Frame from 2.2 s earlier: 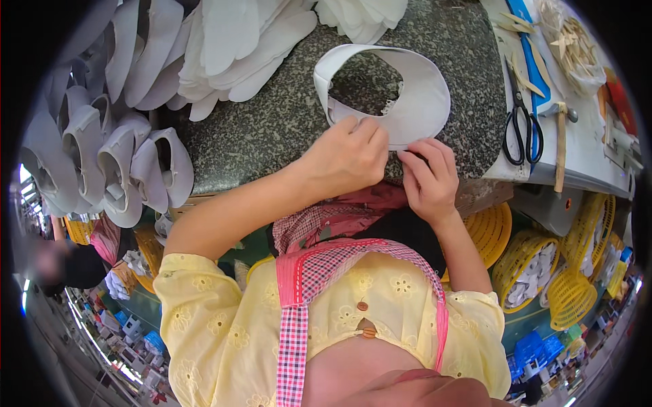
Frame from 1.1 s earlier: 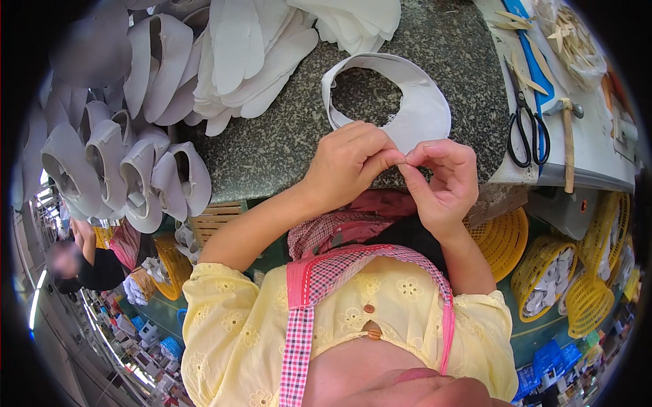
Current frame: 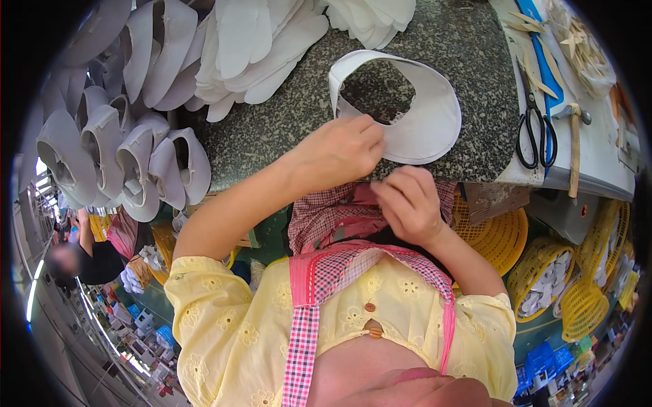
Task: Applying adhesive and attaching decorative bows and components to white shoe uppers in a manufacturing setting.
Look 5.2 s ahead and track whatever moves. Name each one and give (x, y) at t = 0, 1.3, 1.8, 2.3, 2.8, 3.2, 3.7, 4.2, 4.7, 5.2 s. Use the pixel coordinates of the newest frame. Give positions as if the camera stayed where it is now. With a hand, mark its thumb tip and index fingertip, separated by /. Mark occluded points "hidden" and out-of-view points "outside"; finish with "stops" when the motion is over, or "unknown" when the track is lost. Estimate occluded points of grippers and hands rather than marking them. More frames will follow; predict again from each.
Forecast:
white shoe upper with rhinestone bow: (423, 114) (418, 113) (421, 108) (422, 114) (432, 115) (425, 114) (431, 110) (398, 90) (398, 99) (427, 111)
left hand: (365, 159)/(375, 143) (375, 142)/(376, 132) (377, 141)/(379, 130) (376, 150)/(383, 130) (381, 124)/(381, 118) (372, 140)/(377, 112) (363, 124)/(362, 111) (362, 154)/(372, 133) (347, 151)/(359, 141) (385, 131)/(389, 110)
right hand: (383, 202)/(380, 188) (389, 187)/(388, 165) (384, 216)/(366, 200) (392, 185)/(389, 154) (397, 181)/(387, 155) (381, 181)/(386, 141) (381, 180)/(379, 145) (394, 159)/(380, 120) (440, 178)/(427, 152) (465, 133)/(451, 93)

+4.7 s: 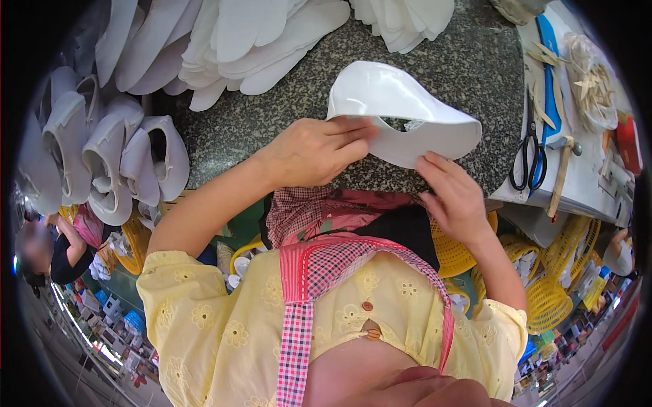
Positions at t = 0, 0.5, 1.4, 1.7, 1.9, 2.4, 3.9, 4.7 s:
white shoe upper with rhinestone bow: (407, 107) (448, 138) (417, 91) (457, 126) (509, 246) hidden hidden hidden
left hand: (344, 154)/(360, 146) (408, 156)/(418, 136) (362, 106)/(375, 84) (395, 133)/(414, 98) (426, 152)/(444, 121) (430, 113)/(436, 92) unknown
right hand: (435, 192)/(429, 167) (474, 160)/(470, 118) (486, 141)/(464, 120) (511, 172)/(495, 147) (518, 277)/(521, 260) (445, 333)/(533, 289) unknown

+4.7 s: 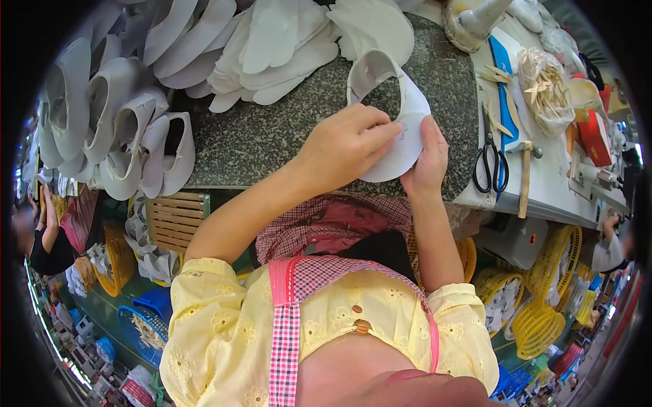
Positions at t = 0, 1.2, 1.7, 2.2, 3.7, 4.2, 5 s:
plain white shoe upper: (400, 127) (387, 127) (392, 128) (385, 133) stops
white half-moon toe stiffener: hidden hidden hidden hidden (377, 11) (451, 100) (385, 150)
left hand: (383, 141)/(398, 126) (268, 227)/(269, 221) (351, 220)/(357, 212) (361, 180)/(370, 170) (356, 21)/outside (398, 74)/(403, 90) (358, 132)/(349, 132)
right hand: (429, 116)/(410, 108) (441, 125)/(411, 114) (438, 118)/(424, 111) (389, 178)/(393, 152) (372, 27)/(377, 22) (483, 107)/(474, 103) (417, 148)/(428, 157)

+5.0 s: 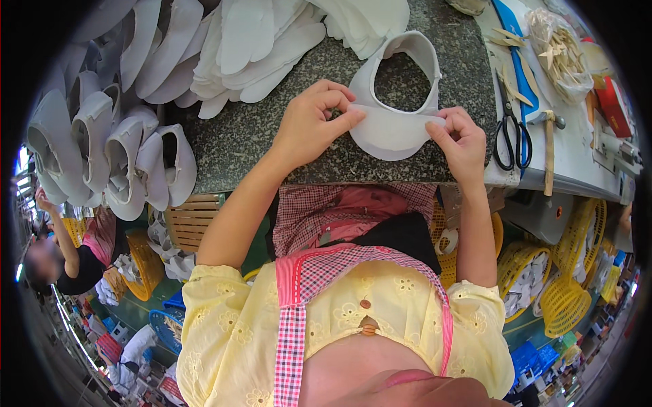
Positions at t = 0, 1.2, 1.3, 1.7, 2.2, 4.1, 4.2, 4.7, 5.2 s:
plain white shoe upper: (395, 110) (392, 114) (417, 137) (427, 115) (391, 133) (455, 114) (452, 109) (462, 94) (477, 100)
white half-moon toe stiffener: (393, 131) (390, 132) (415, 160) (416, 174) hidden hidden hidden hidden hidden
left hand: (359, 115)/(350, 116) (351, 104)/(371, 82) (362, 124)/(382, 110) (366, 180)/(360, 150) (333, 105)/(342, 86) (418, 145)/(413, 87) (415, 136)/(408, 81) (401, 117)/(413, 98) (374, 139)/(362, 148)
right hand: (429, 125)/(442, 133) (432, 129)/(452, 128) (462, 146)/(450, 101) (435, 171)/(425, 140) (412, 126)/(410, 107) (456, 125)/(437, 99) (457, 120)/(441, 93) (452, 102)/(443, 86) (464, 106)/(459, 86)

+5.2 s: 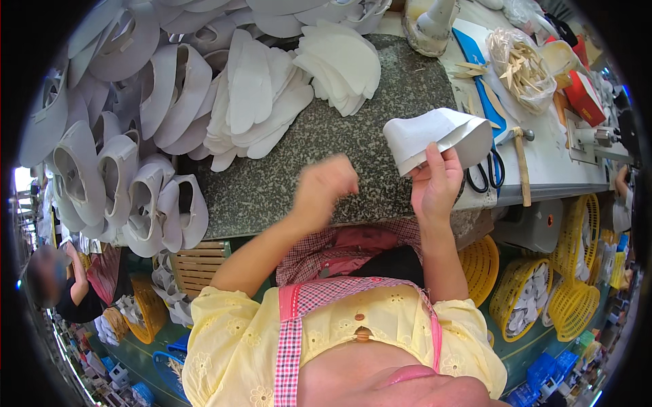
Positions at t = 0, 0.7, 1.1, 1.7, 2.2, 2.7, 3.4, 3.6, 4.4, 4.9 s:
plain white shoe upper: (438, 139) (438, 138) (442, 137) (423, 131) (419, 134) (412, 132) (392, 134) (384, 140) (372, 159) (351, 155)
left hand: (359, 184)/(351, 193) (385, 158)/(391, 144) (344, 130)/(344, 138) (364, 165)/(366, 176) (377, 190)/(365, 192) (392, 176)/(379, 141) (324, 101)/(337, 99) (358, 155)/(362, 141) (357, 123)/(353, 117) (313, 128)/(312, 101)
right hand: (432, 145)/(428, 129) (420, 155)/(420, 142) (421, 154)/(424, 137) (421, 141)/(418, 124) (422, 143)/(414, 125) (410, 153)/(403, 130) (418, 163)/(410, 140) (399, 183)/(396, 169) (353, 201)/(363, 197) (356, 212)/(358, 187)

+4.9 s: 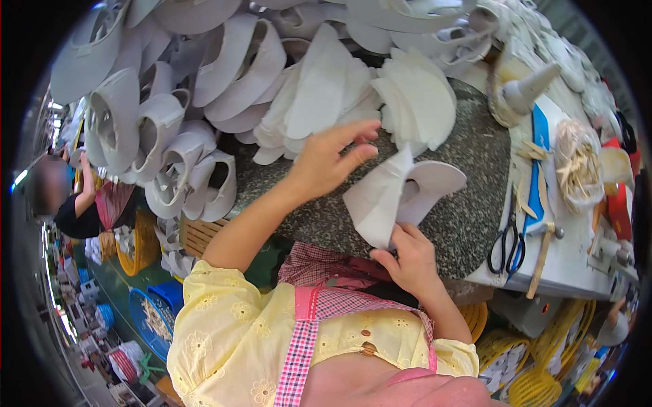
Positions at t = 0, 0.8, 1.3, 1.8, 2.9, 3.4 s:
long white heel stiffener strip: hidden (294, 129) (285, 7) (63, 154) hidden hidden
left hand: (370, 159)/(378, 129) (295, 138)/(301, 118) (193, 1)/outside (58, 175)/(51, 172) (131, 98)/(132, 97) (131, 96)/(130, 95)
right hand: (379, 252)/(390, 228) (483, 214)/(486, 214) (326, 151)/(319, 124) (273, 229)/(247, 206) (289, 212)/(275, 196) (285, 210)/(273, 194)

